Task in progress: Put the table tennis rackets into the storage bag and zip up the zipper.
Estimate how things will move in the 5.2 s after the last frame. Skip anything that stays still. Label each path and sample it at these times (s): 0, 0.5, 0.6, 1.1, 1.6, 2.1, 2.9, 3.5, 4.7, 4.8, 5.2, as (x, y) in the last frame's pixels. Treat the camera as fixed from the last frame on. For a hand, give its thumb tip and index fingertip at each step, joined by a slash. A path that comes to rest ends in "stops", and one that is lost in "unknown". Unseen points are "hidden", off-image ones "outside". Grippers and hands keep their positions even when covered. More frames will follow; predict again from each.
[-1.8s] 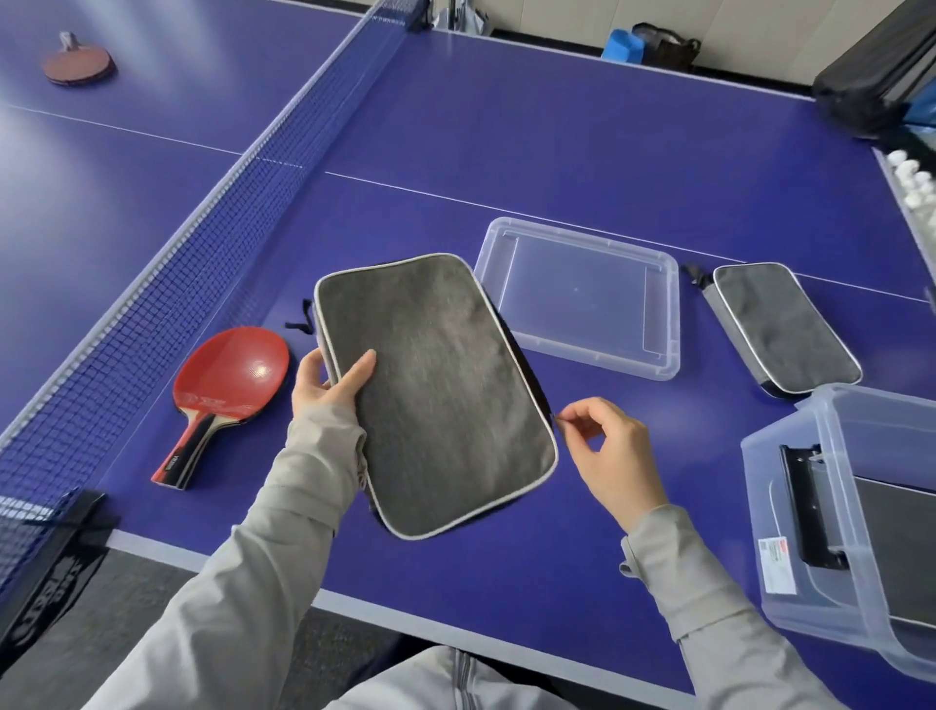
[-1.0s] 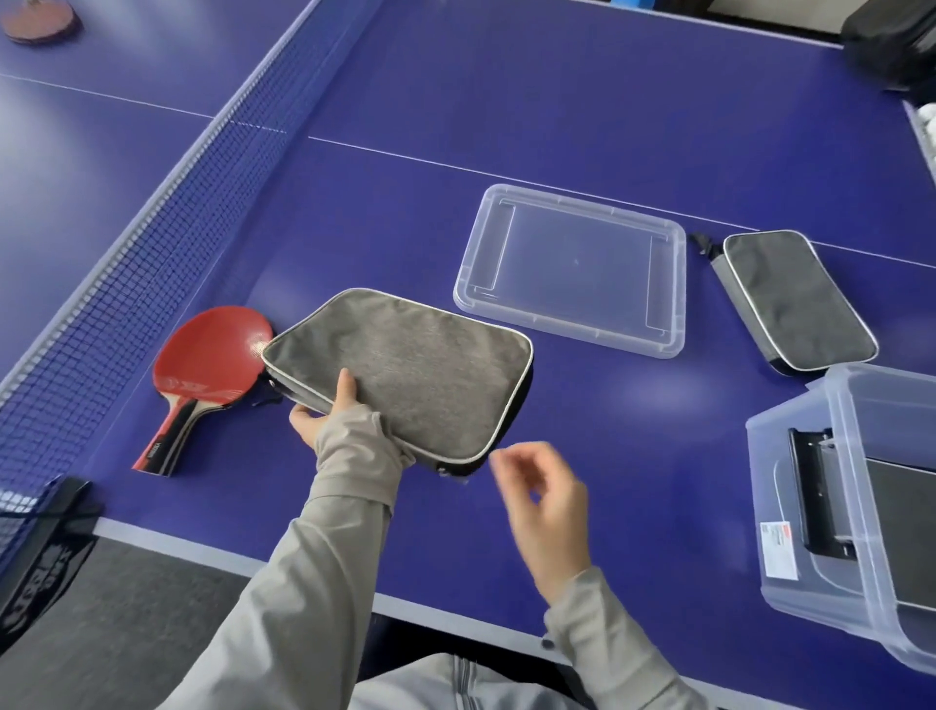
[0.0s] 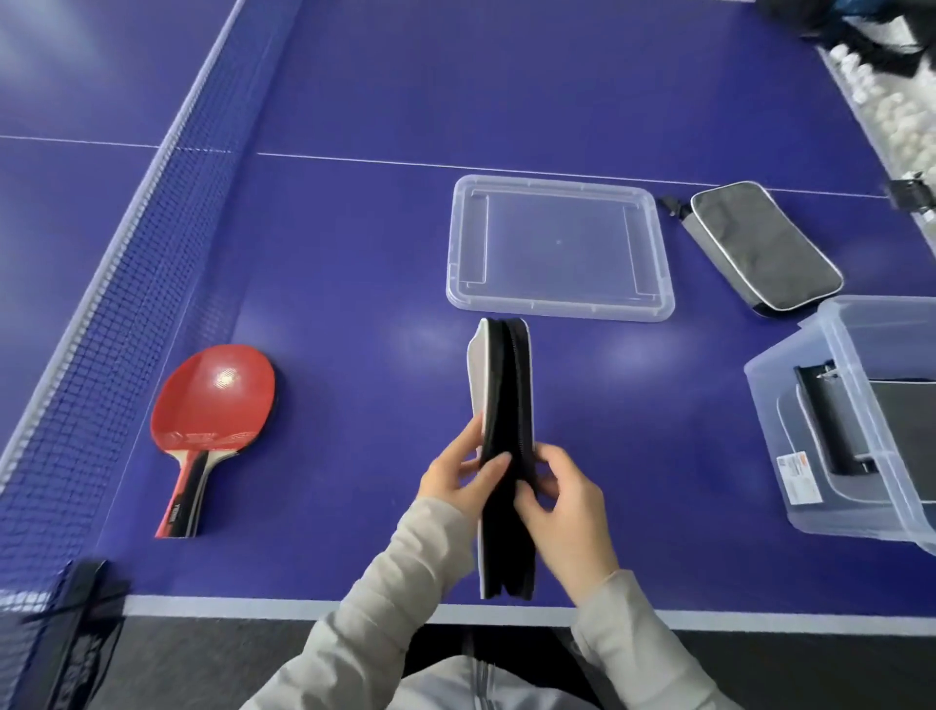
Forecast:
grey zippered racket bag: (503, 454) (464, 467) (462, 468) (461, 466) (461, 468) (461, 468) (461, 468) (461, 468) (483, 465) (531, 462) (538, 462)
pair of bright red rackets with red-black handles: (209, 417) (209, 417) (209, 417) (209, 417) (209, 417) (213, 416) (381, 399) (530, 446) (542, 446) (542, 446) hidden
left hand: (505, 462)/(499, 413) (340, 481)/(337, 455) (340, 480)/(337, 453) (403, 510)/(383, 451) (218, 502)/(147, 482) (212, 490)/(191, 506) (388, 487)/(361, 506) (541, 528)/(519, 532) (396, 556)/(384, 507) (489, 577)/(493, 510) (559, 524)/(527, 482)
right hand: (518, 480)/(515, 453) (588, 489)/(594, 477) (583, 487)/(599, 472) (523, 505)/(533, 452) (531, 507)/(547, 457) (542, 517)/(556, 467) (590, 514)/(605, 463) (594, 522)/(602, 471) (597, 508)/(608, 460) (602, 481)/(609, 441) (594, 470)/(611, 450)

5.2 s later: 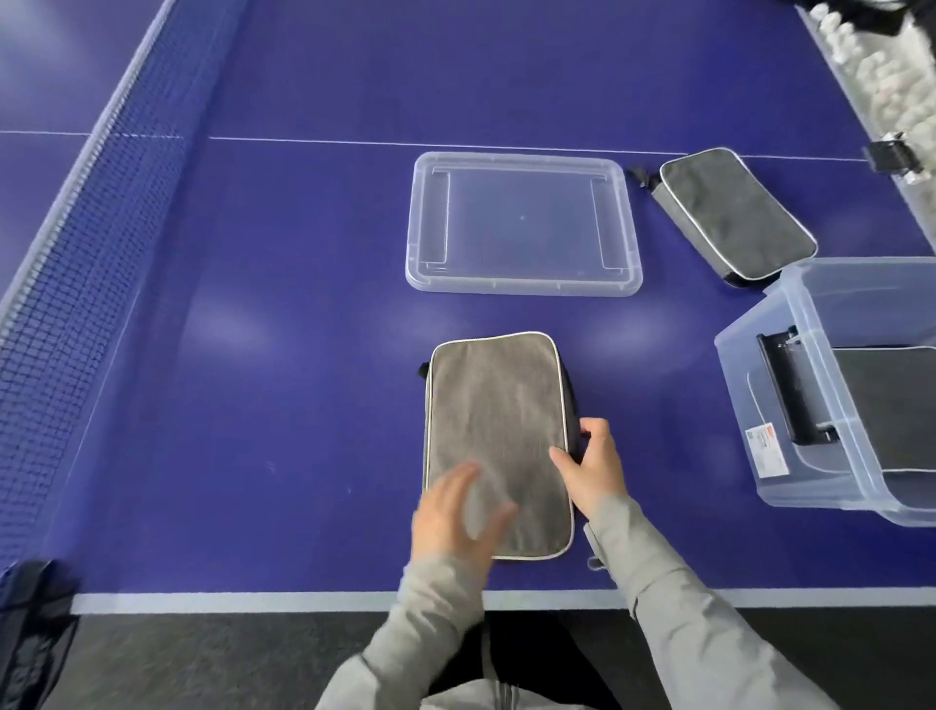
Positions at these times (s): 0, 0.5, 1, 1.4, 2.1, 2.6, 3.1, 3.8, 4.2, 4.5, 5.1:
grey zippered racket bag: (499, 444) (502, 452) (514, 455) (498, 399) (460, 372) (459, 368) (442, 380) (436, 421) (434, 410) stops
left hand: (510, 505)/(479, 464) (464, 430)/(439, 431) (489, 439)/(464, 423) (468, 396)/(434, 402) (441, 371)/(403, 389) (437, 378)/(402, 392) (427, 400)/(392, 410) (413, 451)/(358, 446) (524, 465)/(495, 412) (524, 467)/(498, 417) (522, 474)/(498, 423)
right hand: (552, 450)/(571, 428) (563, 451)/(573, 423) (578, 447)/(585, 422) (582, 492)/(612, 481) (549, 481)/(551, 500) (579, 447)/(590, 460) (566, 447)/(577, 456) (518, 512)/(529, 516) (516, 515)/(528, 520) (522, 511)/(535, 521) (556, 455)/(566, 465)

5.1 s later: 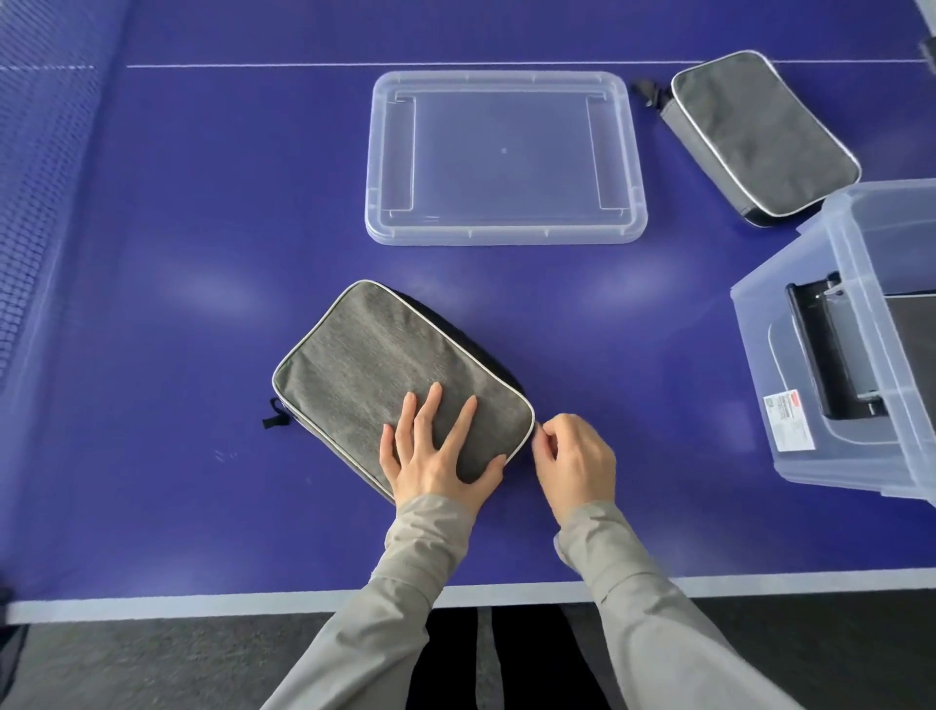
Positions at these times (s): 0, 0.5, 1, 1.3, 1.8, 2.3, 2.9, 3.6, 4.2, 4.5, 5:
grey zippered racket bag: (404, 389) (401, 397) (403, 414) (407, 414) (416, 399) (410, 378) (382, 379) (336, 333) (379, 317) (476, 362) (837, 527)
left hand: (502, 457)/(473, 399) (493, 480)/(470, 415) (338, 412)/(284, 428) (344, 395)/(338, 419) (355, 385)/(321, 376) (364, 379)/(326, 312) (386, 367)/(364, 273) (253, 306)/(226, 298) (282, 350)/(326, 339) (251, 335)/(288, 322) (646, 563)/(599, 433)
right hand: (543, 433)/(553, 445) (514, 379)/(520, 383) (506, 385)/(506, 385) (510, 386)/(508, 386) (529, 370)/(525, 366) (557, 236)/(559, 222) (482, 241)/(482, 246) (477, 325)/(535, 261) (490, 343)/(546, 299) (637, 393)/(656, 336) outside

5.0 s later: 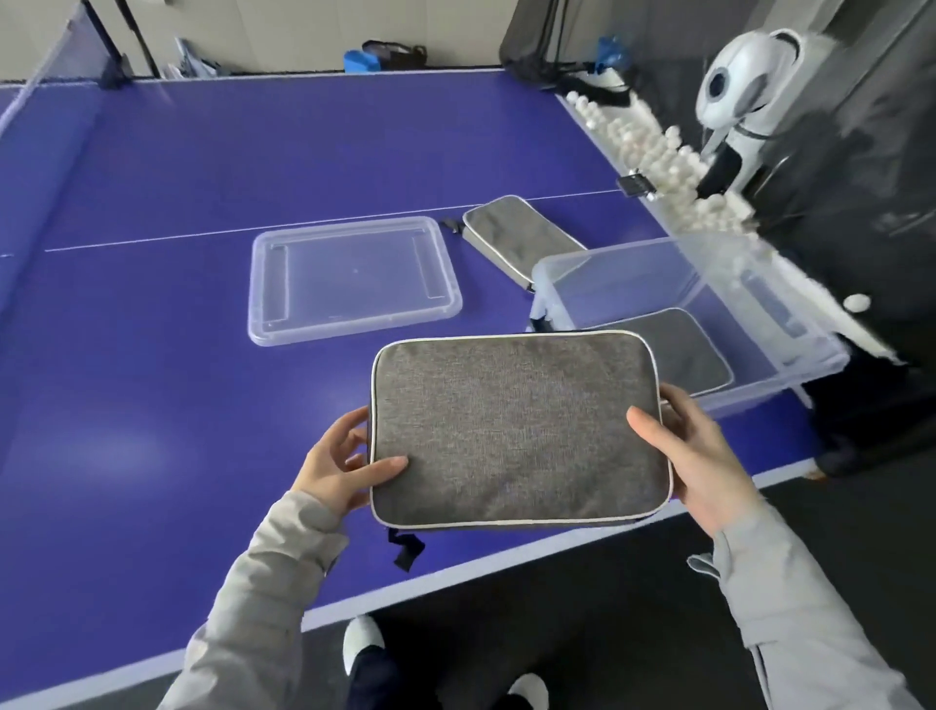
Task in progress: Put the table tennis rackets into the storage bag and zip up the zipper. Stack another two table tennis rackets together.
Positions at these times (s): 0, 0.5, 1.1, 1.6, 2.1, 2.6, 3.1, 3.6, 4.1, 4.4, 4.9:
grey zippered racket bag: (519, 429) (714, 385) (688, 311) (652, 353) (651, 353) (649, 344) (649, 344) (649, 344) hidden hidden hidden
left hand: (403, 466)/(387, 411) (610, 420)/(572, 374) (649, 339)/(594, 311) (628, 372)/(578, 361) (630, 373)/(575, 362) (660, 335)/(611, 305) (572, 463)/(497, 462) outside outside outside outside
right hand: (633, 414)/(631, 382) (848, 357)/(846, 337) (755, 295)/(763, 269) (710, 349)/(711, 313) (711, 354)/(708, 314) (717, 321)/(717, 281) (610, 407)/(574, 356) (554, 675)/(503, 646) outside outside outside

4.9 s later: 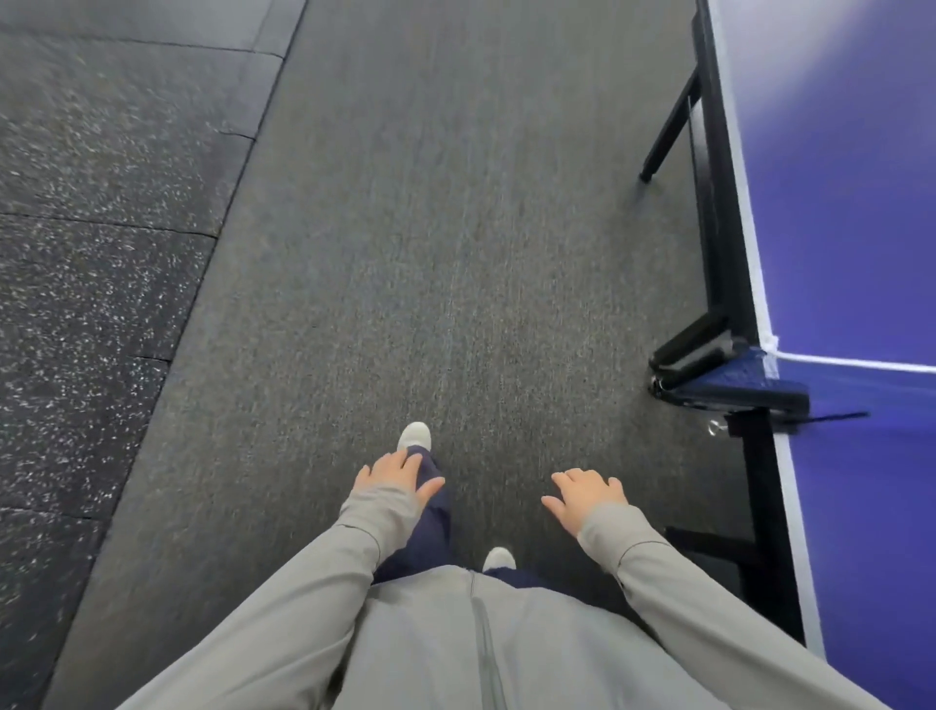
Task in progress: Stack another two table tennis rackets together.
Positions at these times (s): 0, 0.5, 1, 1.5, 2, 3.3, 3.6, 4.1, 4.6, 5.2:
left hand: (438, 475)/(417, 455) (388, 276)/(373, 270) (482, 146)/(466, 145) (469, 40)/(452, 48) outside outside outside outside outside outside
right hand: (544, 491)/(555, 473) (474, 282)/(488, 273) (558, 187)/(570, 194) (567, 73)/(577, 83) outside outside outside outside outside outside

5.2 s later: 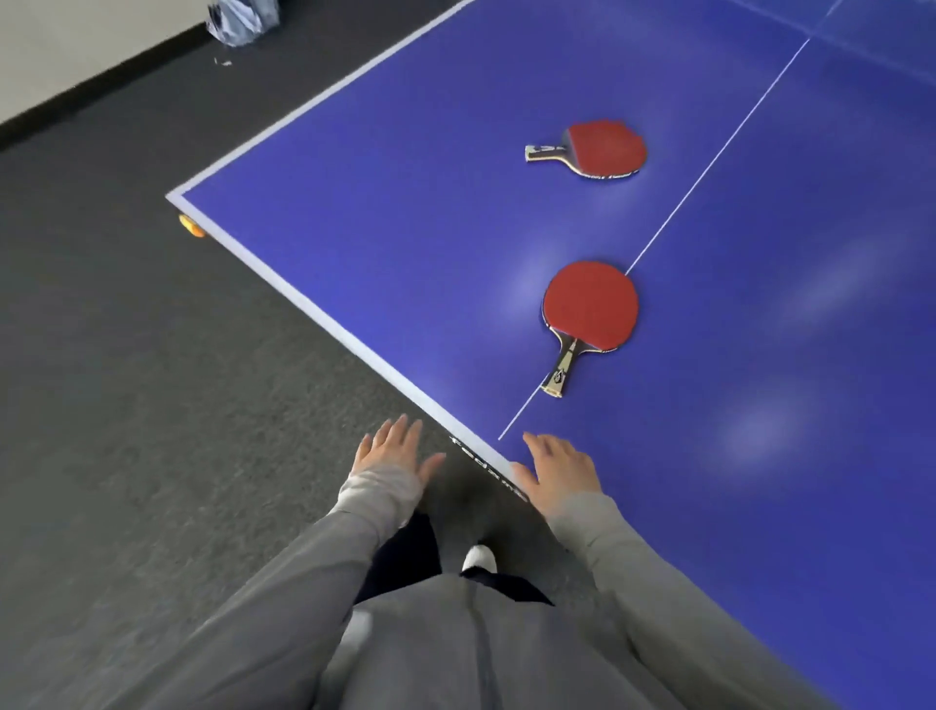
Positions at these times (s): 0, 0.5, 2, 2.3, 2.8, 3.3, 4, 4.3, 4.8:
dark red racket with black handle: (586, 316) (587, 310) (644, 253) (592, 280) (530, 252) (523, 251) (518, 251) (514, 244) (518, 283)
dark red racket with black handle: (597, 151) (597, 151) (567, 164) (508, 241) (484, 248) (479, 257) (475, 250) (471, 237) (469, 262)
left hand: (439, 449)/(415, 411) (443, 307)/(439, 280) (536, 201)/(528, 197) (483, 285)/(474, 286) (473, 314)/(484, 305) (475, 310)/(486, 304) (501, 298)/(487, 295) (493, 288)/(484, 285) (462, 325)/(460, 318)
right hand: (516, 459)/(528, 431) (545, 360)/(578, 371) (597, 296)/(611, 300) (542, 328)/(555, 330) (489, 292)/(504, 300) (482, 288)/(497, 300) (509, 318)/(531, 315) (505, 360)/(537, 340) (480, 433)/(522, 426)

